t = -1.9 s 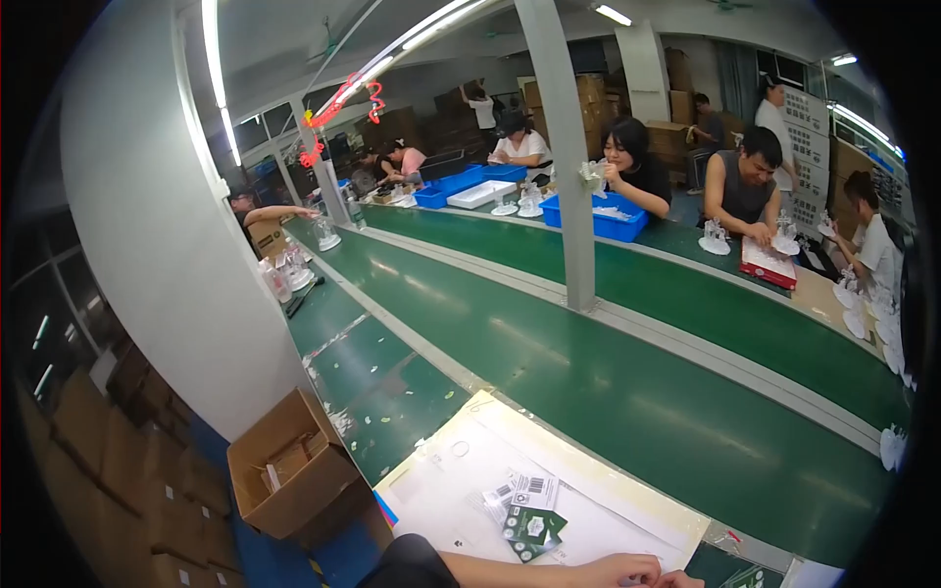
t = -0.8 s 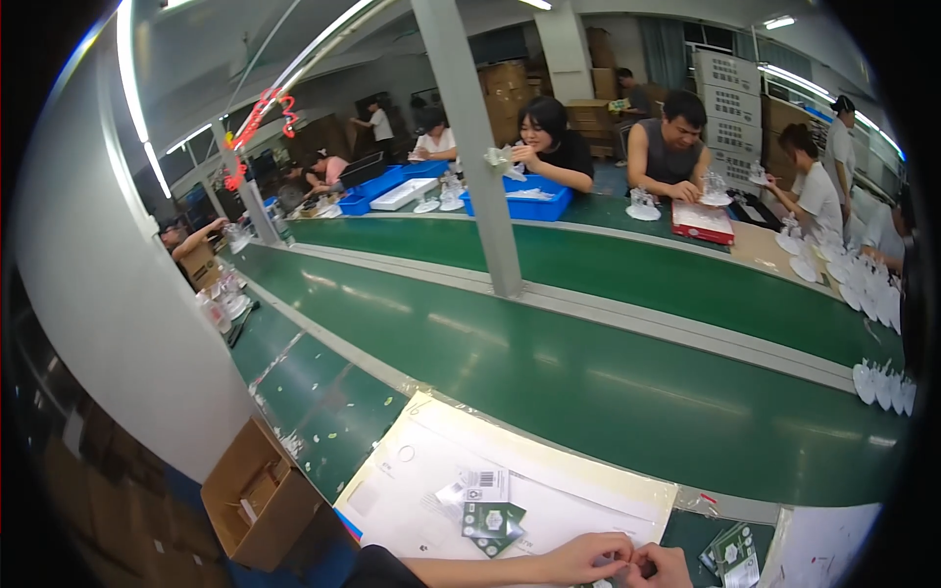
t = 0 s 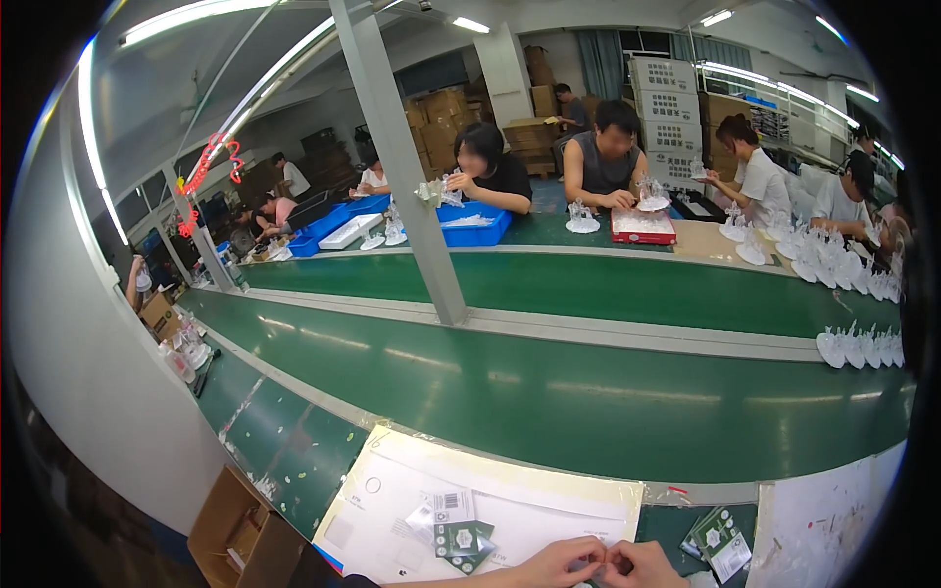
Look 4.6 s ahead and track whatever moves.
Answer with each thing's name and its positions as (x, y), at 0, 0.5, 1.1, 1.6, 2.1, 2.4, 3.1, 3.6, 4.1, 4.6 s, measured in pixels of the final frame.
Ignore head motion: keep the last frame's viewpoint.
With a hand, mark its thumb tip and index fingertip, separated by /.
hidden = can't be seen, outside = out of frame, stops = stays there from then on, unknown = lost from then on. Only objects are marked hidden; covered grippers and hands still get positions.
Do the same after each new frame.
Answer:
green card in clear plastic sleeve: (587, 584) (587, 587) (582, 586) (585, 587) outside (590, 571) (580, 562) (600, 547) (594, 551) (592, 562)
left hand: (600, 568)/(600, 561) (599, 569)/(600, 562) (595, 564)/(598, 558) (596, 564)/(600, 557) (585, 564)/(592, 558) (591, 565)/(601, 549) (580, 546)/(592, 536) (582, 552)/(589, 545) (577, 542)/(581, 541) (575, 546)/(581, 546)
right hand: (601, 568)/(613, 561) (600, 569)/(615, 562) (604, 564)/(609, 556) (607, 565)/(613, 555) (592, 569)/(598, 559) (611, 552)/(617, 546) (592, 562)/(602, 555) (613, 544)/(622, 542) (599, 557)/(607, 547) (610, 558)/(608, 525)

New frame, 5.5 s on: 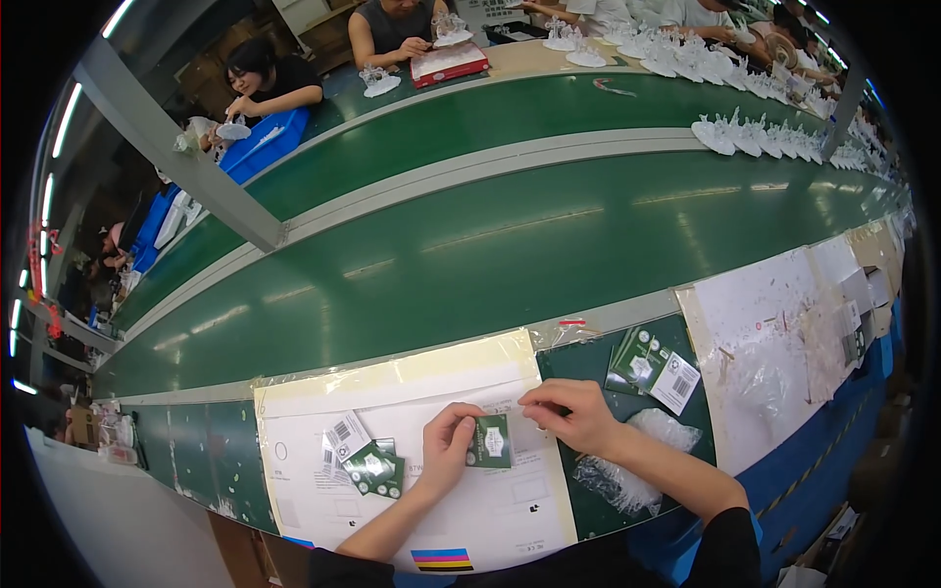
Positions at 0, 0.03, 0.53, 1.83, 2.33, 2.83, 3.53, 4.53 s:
green card in clear plastic sleeve: (490, 440) (490, 439) (492, 437) (519, 442) (515, 414) (497, 426) stops
right hand: (529, 414)/(526, 406) (529, 412)/(526, 404) (532, 399)/(528, 388) (535, 401)/(533, 395) (541, 388)/(537, 384) (538, 398)/(529, 396) (532, 406)/(526, 401) (533, 414)/(530, 406)

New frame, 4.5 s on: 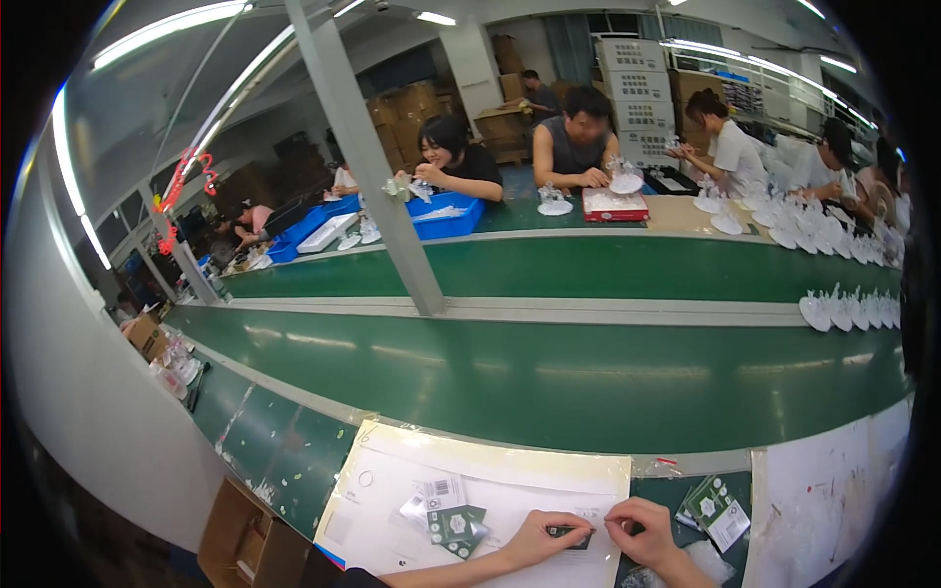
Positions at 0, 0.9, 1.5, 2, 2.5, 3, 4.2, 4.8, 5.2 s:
green card in clear plastic sleeve: (572, 532) (604, 481) (589, 482) (596, 487) hidden hidden (581, 524) (576, 531) (583, 526)
left hand: (581, 532)/(588, 526) (554, 520)/(562, 522) (562, 531)/(574, 502) (568, 539)/(581, 496) (559, 526)/(559, 484) (547, 511)/(549, 490) (570, 518)/(582, 498) (564, 514)/(581, 499) (567, 520)/(583, 513)
right hand: (609, 525)/(609, 518) (616, 498)/(622, 477) (593, 517)/(589, 508) (594, 515)/(592, 509) (608, 503)/(602, 501) (595, 512)/(592, 506) (607, 520)/(607, 515) (610, 514)/(611, 508) (618, 506)/(619, 503)

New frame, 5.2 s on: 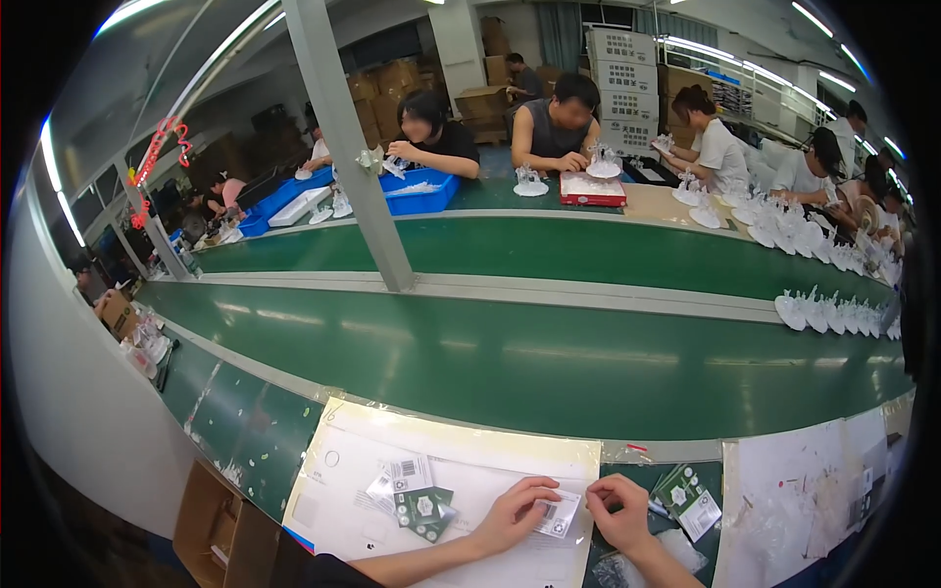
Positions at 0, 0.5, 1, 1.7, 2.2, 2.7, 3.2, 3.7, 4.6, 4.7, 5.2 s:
green card in clear plastic sleeve: (556, 514) (556, 529) (548, 515) (545, 518) (546, 523) (545, 514) (548, 523) (541, 536) (547, 543) (545, 541) (549, 527)
left hand: (539, 509)/(555, 501) (559, 559)/(575, 502) (547, 523)/(567, 500) (548, 525)/(565, 499) (548, 528)/(570, 504) (549, 521)/(556, 499) (538, 521)/(547, 507) (542, 526)/(554, 514) (557, 539)/(571, 527) (558, 534)/(569, 524) (558, 516)/(566, 505)
right hand: (591, 495)/(592, 493) (578, 507)/(581, 502) (585, 497)/(588, 494) (584, 508)/(581, 500) (580, 506)/(579, 499) (580, 510)/(578, 502) (581, 510)/(574, 505) (569, 512)/(561, 507) (575, 516)/(573, 513) stops

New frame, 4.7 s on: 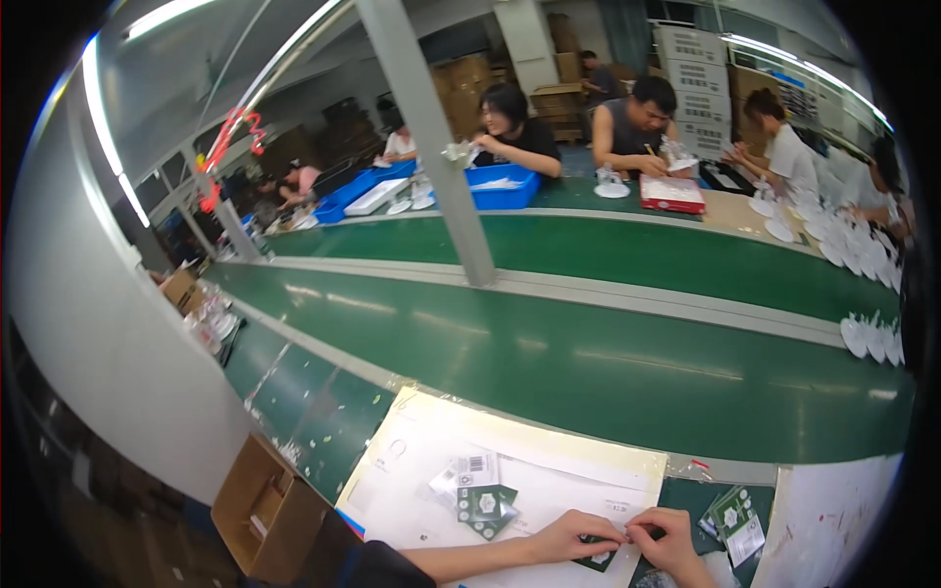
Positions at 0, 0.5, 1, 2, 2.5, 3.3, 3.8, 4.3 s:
left hand: (611, 546)/(624, 537) (615, 527)/(625, 517) (605, 525)/(613, 515) (603, 545)/(609, 536) (596, 535)/(599, 530) (606, 530)/(612, 508) (611, 527)/(620, 501) (613, 530)/(621, 506)

